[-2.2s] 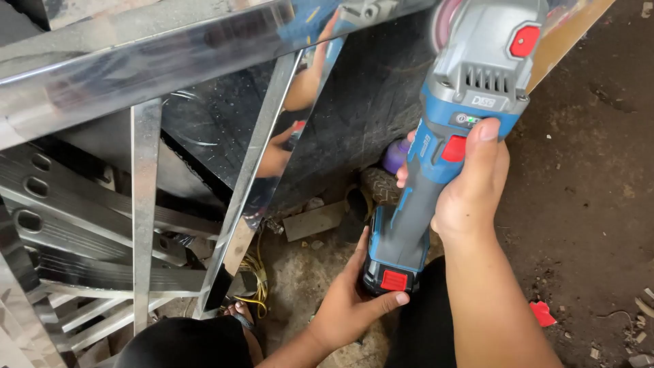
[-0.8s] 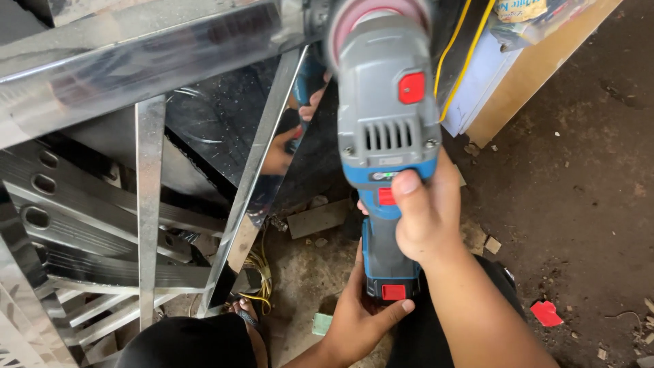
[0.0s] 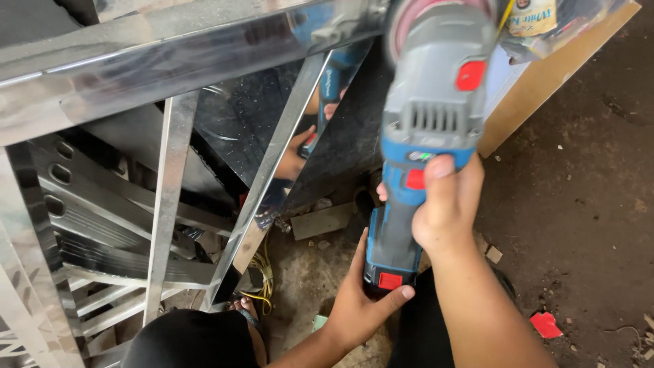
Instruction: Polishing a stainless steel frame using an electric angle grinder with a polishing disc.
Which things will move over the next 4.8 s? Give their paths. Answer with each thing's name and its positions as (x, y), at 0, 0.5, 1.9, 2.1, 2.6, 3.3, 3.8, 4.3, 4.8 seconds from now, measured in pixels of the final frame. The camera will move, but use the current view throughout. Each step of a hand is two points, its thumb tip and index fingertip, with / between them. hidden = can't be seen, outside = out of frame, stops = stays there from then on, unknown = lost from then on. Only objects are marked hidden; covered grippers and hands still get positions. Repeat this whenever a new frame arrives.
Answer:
blue and gray cordless angle grinder: (420, 158) (442, 138) (412, 159) (419, 156) (411, 161) (426, 152) (446, 138) (406, 162) (453, 136)
left hand: (409, 288)/(364, 228) (403, 274)/(356, 217) (402, 273)/(357, 221) (403, 270)/(358, 220) (405, 271)/(362, 218) (408, 268)/(360, 218) stops
right hand: (437, 159)/(401, 154) (469, 140)/(409, 138) (425, 161)/(390, 157) (435, 155)/(401, 147) (422, 162)/(391, 156) (446, 155)/(407, 136) (473, 137)/(417, 138) (418, 160)/(391, 148) (480, 135)/(419, 135)

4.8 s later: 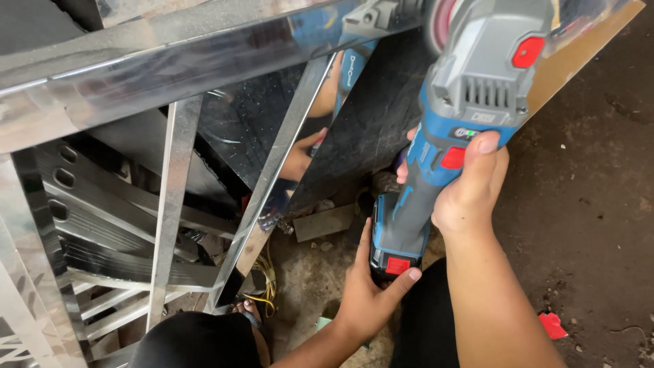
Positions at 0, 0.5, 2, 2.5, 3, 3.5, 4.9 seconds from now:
blue and gray cordless angle grinder: (457, 138) (412, 161) (463, 121) (411, 150) (447, 131) (440, 134) (422, 143)
right hand: (486, 137)/(423, 137) (428, 162)/(399, 146) (500, 117)/(436, 119) (434, 150)/(399, 134) (481, 132)/(416, 133) (474, 131)/(410, 124) (454, 139)/(401, 135)

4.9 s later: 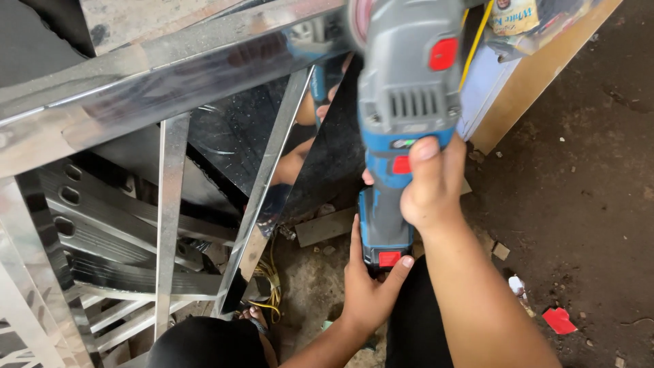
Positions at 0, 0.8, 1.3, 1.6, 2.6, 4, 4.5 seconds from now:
blue and gray cordless angle grinder: (404, 145) (428, 136) (409, 148) (435, 131) (427, 123) (415, 142) (456, 114)
left hand: (406, 259)/(355, 216) (409, 259)/(361, 214) (406, 258)/(356, 216) (408, 256)/(360, 211) (424, 206)/(397, 158) (415, 213)/(387, 176) (419, 207)/(397, 165)
right hand: (421, 142)/(380, 139) (448, 133)/(398, 132) (426, 144)/(379, 139) (456, 129)/(403, 125) (462, 114)/(395, 125) (446, 139)/(386, 140) (504, 104)/(425, 99)

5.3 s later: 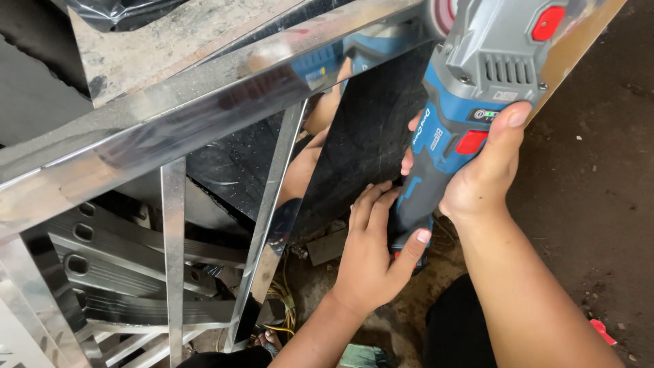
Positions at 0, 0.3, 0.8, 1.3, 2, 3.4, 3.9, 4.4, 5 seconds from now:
blue and gray cordless angle grinder: (469, 121) (433, 143) (439, 138) (414, 157) (453, 128) (404, 163) (453, 133) (415, 158) (441, 149)
left hand: (421, 235)/(401, 193) (423, 233)/(391, 189) (410, 224)/(386, 181) (410, 227)/(378, 186) (417, 230)/(390, 186) (397, 215)/(374, 178) (408, 218)/(385, 177) (405, 226)/(370, 174) (424, 235)/(393, 173)
right hand: (523, 113)/(427, 115) (473, 141)/(394, 144) (479, 136)/(402, 126) (458, 150)/(389, 144) (501, 127)/(417, 117) (425, 172)/(373, 182) (444, 167)/(379, 163) (448, 162)/(383, 150) (478, 147)/(409, 144)

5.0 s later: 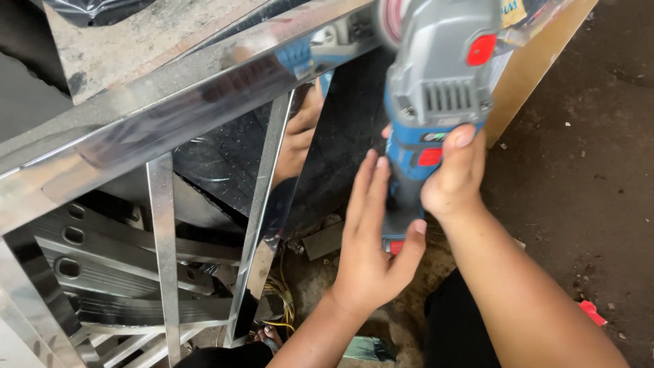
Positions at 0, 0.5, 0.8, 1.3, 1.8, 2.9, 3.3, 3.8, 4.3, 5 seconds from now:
blue and gray cordless angle grinder: (429, 136) (405, 149) (451, 118) (392, 160) (442, 123) (456, 115) (413, 142) (393, 160) (430, 137) (395, 163)
left hand: (416, 224)/(383, 163) (398, 226)/(366, 167) (431, 235)/(408, 162) (394, 237)/(357, 182) (429, 242)/(397, 165) (440, 248)/(381, 178) (388, 246)/(317, 206) (388, 256)/(351, 216) (397, 256)/(362, 214) (392, 260)/(350, 216)
right hand: (465, 132)/(398, 133) (439, 149)/(374, 144) (494, 112)/(415, 114) (414, 157)/(388, 162) (484, 119)/(407, 120) (500, 104)/(418, 99) (449, 142)/(381, 142) (415, 164)/(369, 172) (462, 134)/(397, 137) (417, 164)/(372, 157)

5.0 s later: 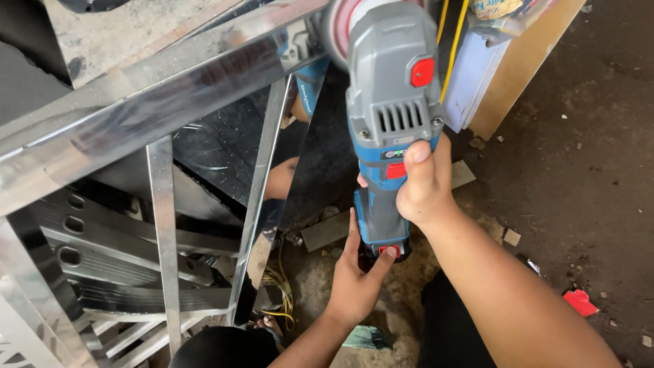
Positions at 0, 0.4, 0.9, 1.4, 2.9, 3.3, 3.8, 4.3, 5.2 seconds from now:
blue and gray cordless angle grinder: (393, 151) (417, 138) (441, 121) (418, 137) (418, 143) (433, 137) (449, 123) (414, 143) (415, 141)
left hand: (390, 247)/(349, 206) (400, 245)/(361, 206) (404, 245)/(369, 204) (402, 251)/(360, 213) (410, 254)/(366, 219) (419, 255)/(376, 219) (413, 245)/(377, 207) (404, 245)/(371, 209) (402, 242)/(369, 208)
right hand: (415, 148)/(371, 144) (443, 131)/(386, 136) (475, 107)/(408, 123) (450, 132)/(388, 132) (451, 137)/(387, 130) (468, 130)/(403, 137) (485, 115)/(415, 122) (441, 140)/(391, 141) (439, 140)/(389, 141)

